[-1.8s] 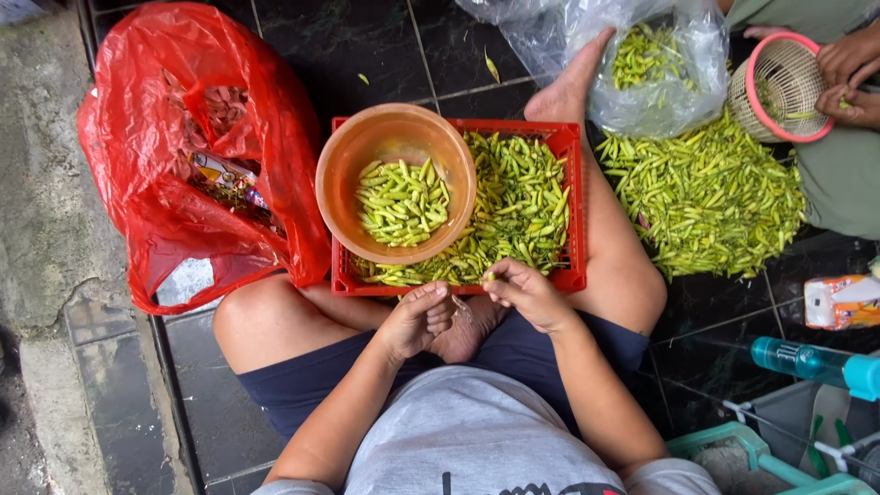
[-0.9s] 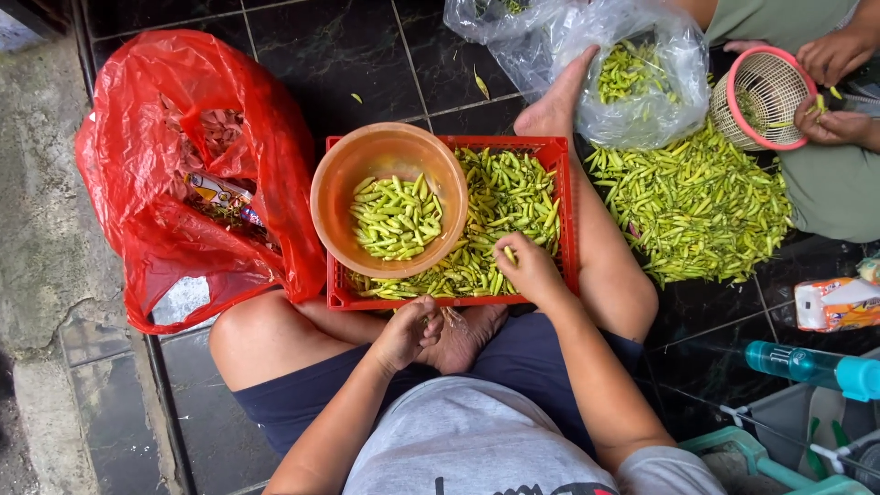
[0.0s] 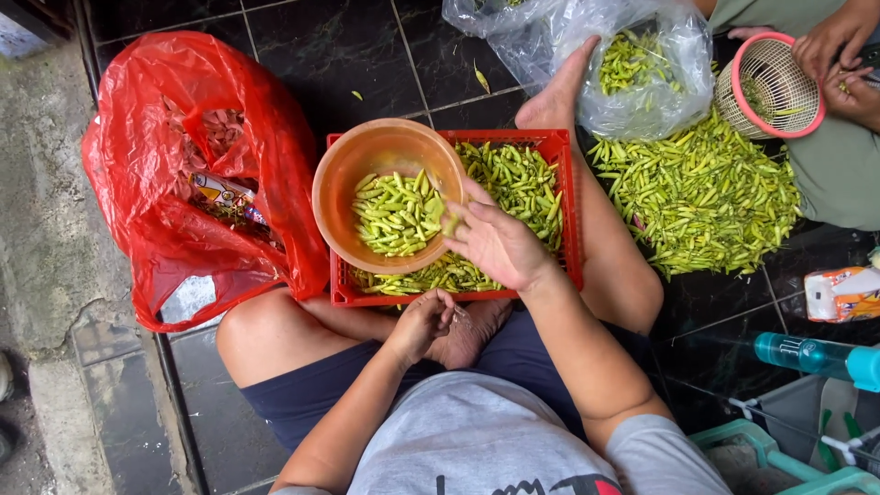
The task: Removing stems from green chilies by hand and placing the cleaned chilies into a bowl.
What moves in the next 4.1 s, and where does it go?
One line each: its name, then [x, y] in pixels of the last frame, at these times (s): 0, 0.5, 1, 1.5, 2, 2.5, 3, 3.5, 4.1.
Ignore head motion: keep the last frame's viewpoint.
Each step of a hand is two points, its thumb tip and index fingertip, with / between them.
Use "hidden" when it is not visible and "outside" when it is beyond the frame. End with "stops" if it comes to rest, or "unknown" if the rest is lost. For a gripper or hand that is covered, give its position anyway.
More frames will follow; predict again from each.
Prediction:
small green chili: hidden hidden hidden [467, 300] [507, 273] hidden hidden hidden hidden
left hand: [442, 309]/[451, 303] [440, 319]/[448, 317] [449, 308]/[460, 309] [471, 308]/[473, 313] [447, 301]/[452, 307] [441, 315]/[449, 310] [457, 292]/[465, 301] [458, 301]/[462, 300] [425, 301]/[433, 307]
right hand: [466, 199]/[459, 173] [488, 274]/[484, 260] [498, 262]/[489, 255] [472, 299]/[472, 297] [498, 254]/[491, 248] [485, 255]/[492, 247] [469, 287]/[459, 283] [476, 290]/[462, 291] [489, 279]/[492, 268]

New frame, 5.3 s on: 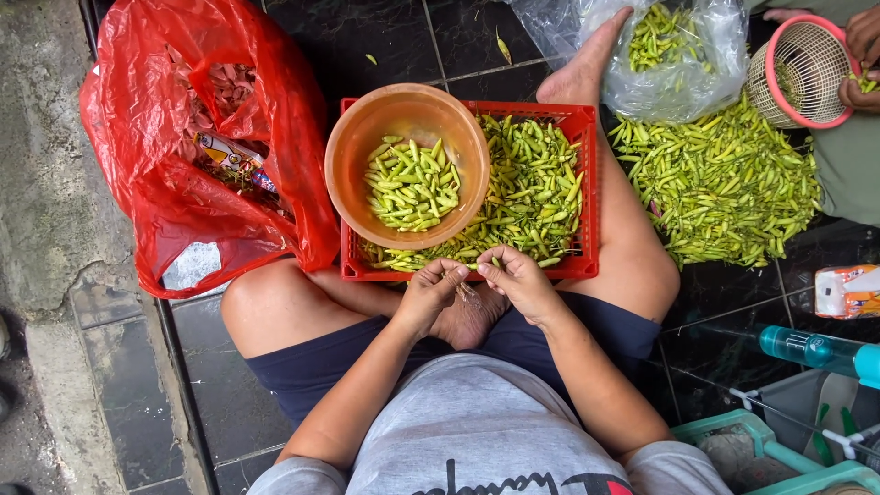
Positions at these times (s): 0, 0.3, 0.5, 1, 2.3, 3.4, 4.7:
small green chili: [472, 267] [472, 268] [471, 274] [514, 262] hidden hidden hidden
small green chili: hidden hidden hidden hidden [471, 273] hidden [460, 255]
left hand: [464, 269]/[465, 270] [463, 269]/[464, 271] [464, 272]/[464, 276] [428, 274]/[430, 266] [465, 274]/[467, 273] [442, 278]/[450, 278] [401, 264]/[402, 265]
right hand: [479, 266]/[477, 260] [476, 266]/[472, 257] [475, 270]/[469, 266] [517, 251]/[508, 241] [476, 280]/[479, 274] [474, 249]/[477, 242] [450, 234]/[443, 237]

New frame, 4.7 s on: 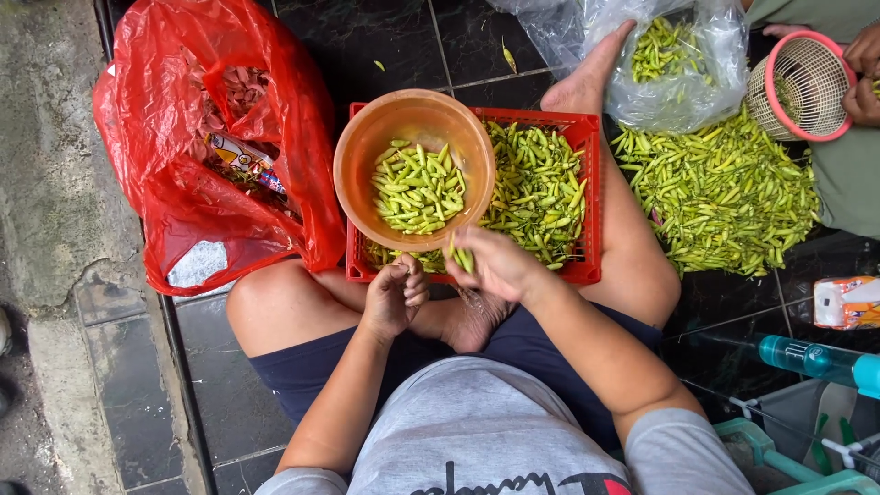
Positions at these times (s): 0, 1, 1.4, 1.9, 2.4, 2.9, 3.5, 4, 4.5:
left hand: [405, 267]/[406, 268] [449, 281]/[457, 279] [470, 270]/[470, 267] [462, 277]/[464, 277] [423, 284]/[424, 277] [430, 262]/[431, 283] [473, 278]/[476, 292] [439, 270]/[448, 274] [473, 285]/[466, 268]
right hand: [454, 237]/[447, 240] [485, 256]/[492, 249] [471, 270]/[474, 266] [470, 279]/[477, 269] [496, 246]/[492, 240] [493, 242]/[495, 235] [491, 260]/[482, 259] [498, 254]/[493, 249] [477, 282]/[482, 273]

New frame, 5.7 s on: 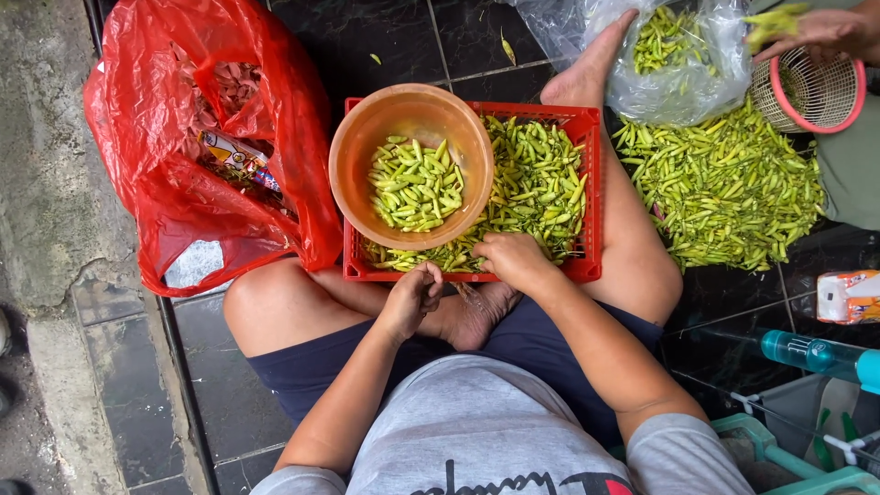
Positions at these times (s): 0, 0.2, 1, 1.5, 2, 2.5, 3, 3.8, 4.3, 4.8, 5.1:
small green chili: hidden hidden [466, 258] [453, 269] [485, 272] hidden hidden hidden hidden hidden hidden
left hand: [431, 281]/[438, 278] [439, 280]/[446, 278] [452, 261]/[456, 268] [444, 259]/[447, 265] [435, 258]/[435, 272] [451, 256]/[451, 275] [455, 270]/[453, 293] [417, 282]/[421, 282] [431, 278]/[435, 286] [430, 282]/[443, 281] [432, 272]/[444, 280]
right hand: [484, 268]/[481, 258] [483, 268]/[483, 257] [466, 267]/[462, 251] [458, 267]/[457, 265] [484, 261]/[478, 260] [459, 268]/[456, 261] [469, 276]/[465, 274] [445, 178]/[461, 146] [520, 259]/[515, 259] [516, 258]/[516, 246] [519, 250]/[521, 237]

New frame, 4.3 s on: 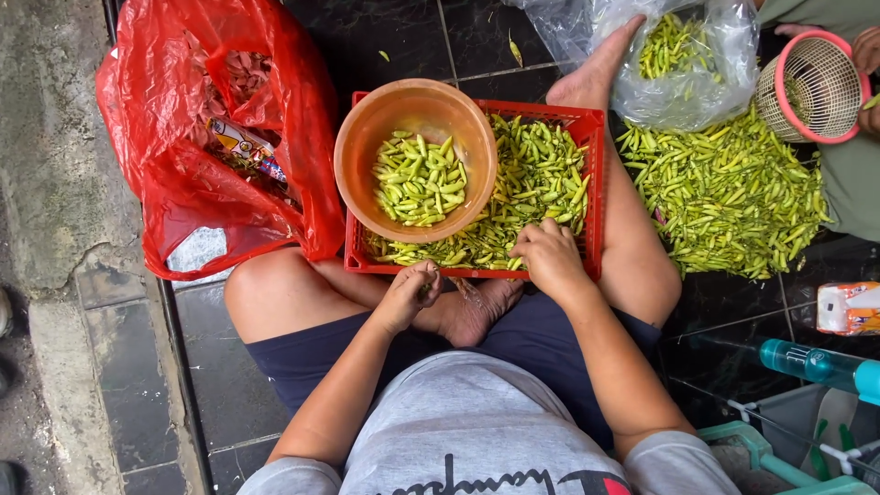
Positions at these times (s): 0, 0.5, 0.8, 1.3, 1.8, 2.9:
slender green chili: hidden hidden [509, 245] [470, 253] [471, 262] [464, 279]
left hand: [434, 275]/[437, 283] [432, 280]/[445, 279] [434, 270]/[446, 278] [469, 259]/[474, 257] [463, 265]/[460, 278] [459, 287]/[465, 294]
right hand: [521, 261]/[516, 261] [517, 261]/[518, 249] [521, 252]/[523, 239] [476, 259]/[482, 256] [477, 260]/[469, 248] [468, 268]/[464, 272]

